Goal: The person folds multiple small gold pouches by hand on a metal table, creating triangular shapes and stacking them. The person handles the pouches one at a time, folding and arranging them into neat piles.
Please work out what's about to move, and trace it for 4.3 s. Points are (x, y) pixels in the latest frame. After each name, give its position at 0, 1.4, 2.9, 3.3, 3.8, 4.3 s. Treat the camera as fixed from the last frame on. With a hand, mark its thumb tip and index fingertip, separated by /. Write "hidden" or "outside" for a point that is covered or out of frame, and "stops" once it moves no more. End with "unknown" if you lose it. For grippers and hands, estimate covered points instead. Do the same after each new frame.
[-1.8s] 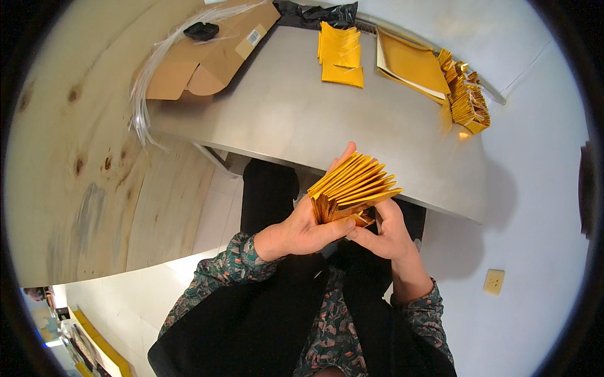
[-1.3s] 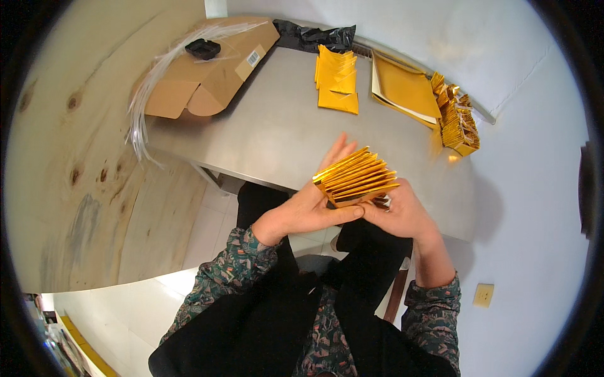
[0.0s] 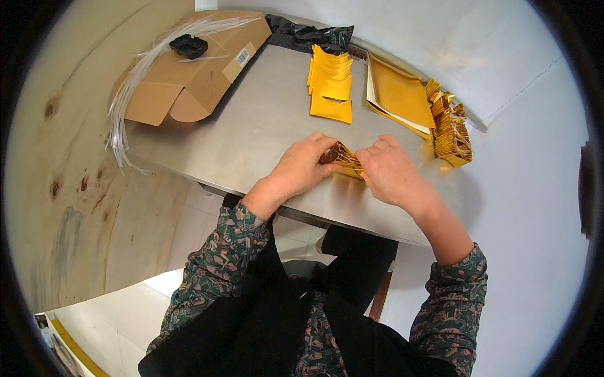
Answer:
stack of folded gold pouches: (343, 160) (354, 165) (355, 164) (353, 173) (392, 164) (396, 197)
left hand: (338, 167)/(339, 143) (354, 144)/(343, 142) (344, 172)/(343, 157) (346, 178)/(345, 163) (362, 200)/(340, 148) (374, 221)/(365, 197)
right hand: (370, 168)/(366, 164) (365, 169)/(365, 159) (366, 179)/(365, 150) (365, 180)/(368, 169) (377, 183)/(379, 160) (391, 210)/(383, 182)

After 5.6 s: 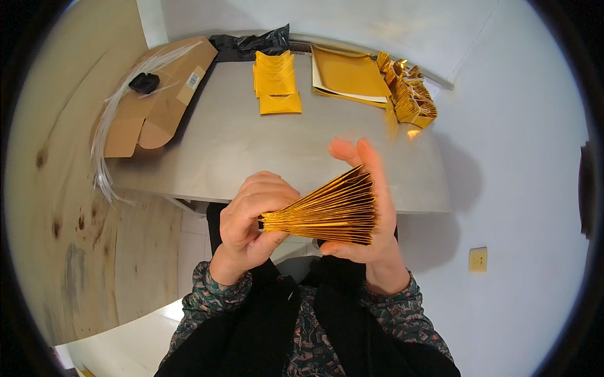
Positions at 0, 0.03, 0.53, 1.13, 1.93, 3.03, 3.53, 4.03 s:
stack of folded gold pouches: (326, 211) (326, 211) (321, 207) (329, 203) (320, 190) (222, 61) (226, 72) (226, 76)
folded gold pouch: (280, 105) (280, 105) (280, 105) (280, 105) (280, 105) (280, 105) (282, 119) (276, 90)
left hand: (300, 232)/(291, 202) (300, 232)/(291, 201) (306, 223)/(284, 166) (312, 220)/(284, 154) (313, 216)/(294, 165) (208, 61)/(209, 59) (216, 72)/(217, 71) (217, 75)/(217, 76)
right hand: (318, 253)/(358, 140) (319, 254)/(358, 141) (316, 254)/(364, 145) (326, 256)/(372, 144) (332, 193)/(352, 180) (297, 110)/(293, 87) (295, 126)/(286, 107) (284, 95)/(284, 86)

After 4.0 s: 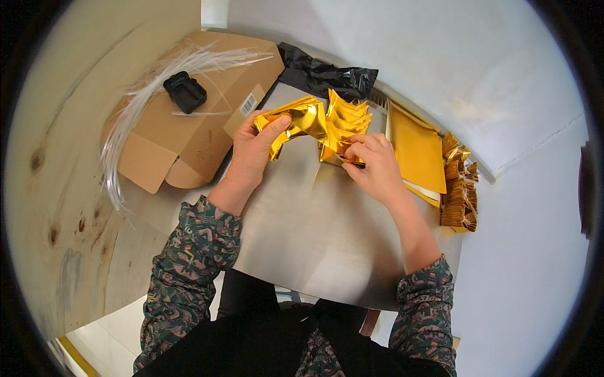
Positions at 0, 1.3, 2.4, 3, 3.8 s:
stack of folded gold pouches: (295, 122) (330, 138) (338, 151) (341, 148) (337, 154)
folded gold pouch: (343, 156) (349, 177) (349, 177) (351, 177) (354, 169)
left hand: (286, 118)/(283, 114) (325, 152)/(317, 139) (335, 170)/(320, 142) (319, 169)/(324, 144) (342, 184)/(324, 145)
right hand: (350, 163)/(353, 154) (353, 180)/(356, 152) (359, 175)/(354, 154) (364, 173)/(360, 152) (356, 171)/(353, 160)

